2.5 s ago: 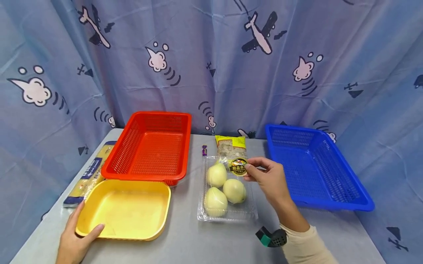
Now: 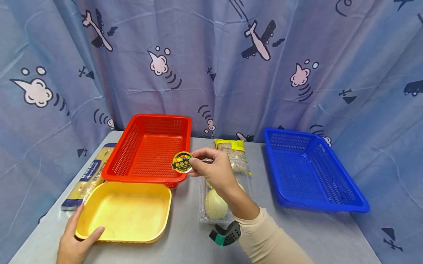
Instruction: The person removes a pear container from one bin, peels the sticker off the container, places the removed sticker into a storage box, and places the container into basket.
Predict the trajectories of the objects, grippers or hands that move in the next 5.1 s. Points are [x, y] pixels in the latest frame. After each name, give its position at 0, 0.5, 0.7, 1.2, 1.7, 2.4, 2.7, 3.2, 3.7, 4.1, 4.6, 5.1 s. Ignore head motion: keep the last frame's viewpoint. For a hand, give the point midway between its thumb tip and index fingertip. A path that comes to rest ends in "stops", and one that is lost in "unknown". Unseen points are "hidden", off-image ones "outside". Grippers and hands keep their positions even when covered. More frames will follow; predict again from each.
round black and gold sticker: [183, 162] [170, 167] [165, 170] [154, 178] [146, 185] [136, 194] [134, 199] [133, 202] [128, 203] [126, 206] [129, 210] [129, 214]
right hand: [197, 160] [185, 164] [180, 167] [168, 175] [160, 181] [151, 191] [147, 195] [146, 199] [142, 200] [140, 202] [143, 206] [144, 209]

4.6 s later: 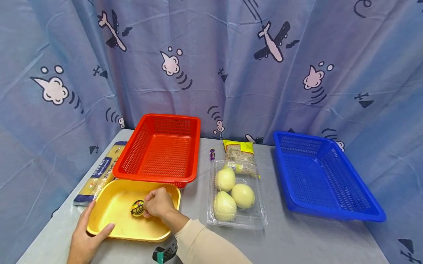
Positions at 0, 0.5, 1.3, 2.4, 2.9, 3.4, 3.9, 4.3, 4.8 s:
right hand: [152, 205] [152, 208] [152, 202] [153, 193] [166, 187] [186, 179] [203, 174] [214, 173] [225, 174]

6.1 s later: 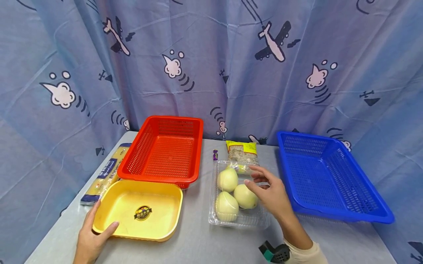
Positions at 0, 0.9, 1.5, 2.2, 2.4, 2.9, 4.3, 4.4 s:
left hand: [117, 208] [117, 208] [117, 208] [117, 208] [117, 208] [117, 208] [109, 202] [109, 202]
right hand: [254, 173] [261, 174] [261, 177] [259, 179] stops

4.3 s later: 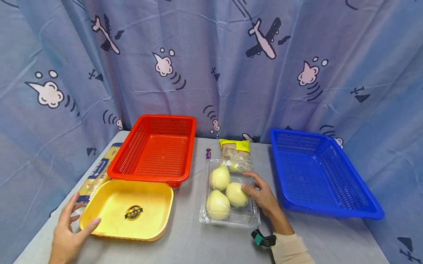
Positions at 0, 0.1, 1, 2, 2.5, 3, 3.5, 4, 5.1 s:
left hand: [98, 202] [98, 202] [106, 194] [129, 184] [143, 181] [160, 176] [182, 174] [199, 177] [219, 175]

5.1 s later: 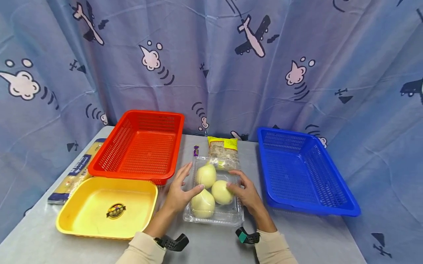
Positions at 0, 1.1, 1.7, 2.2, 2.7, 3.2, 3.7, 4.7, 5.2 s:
clear plastic container of pears: [215, 191] [215, 191] [215, 191] [215, 191] [217, 192] [217, 185] [213, 176] [183, 156] [164, 146]
left hand: [204, 173] [209, 178] [210, 179] [210, 180] [213, 179] [214, 171] [209, 163] [178, 142] [159, 134]
right hand: [236, 178] [235, 177] [235, 177] [235, 177] [239, 178] [241, 173] [239, 164] [210, 145] [190, 135]

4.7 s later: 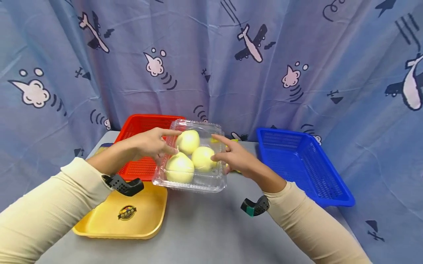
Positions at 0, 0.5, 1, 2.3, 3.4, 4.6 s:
clear plastic container of pears: [193, 156] [174, 147] [162, 140] [152, 146] [151, 153] [151, 155]
left hand: [188, 144] [169, 136] [157, 130] [148, 138] [145, 147] [146, 151]
right hand: [218, 146] [199, 137] [186, 130] [173, 139] [169, 148] [170, 152]

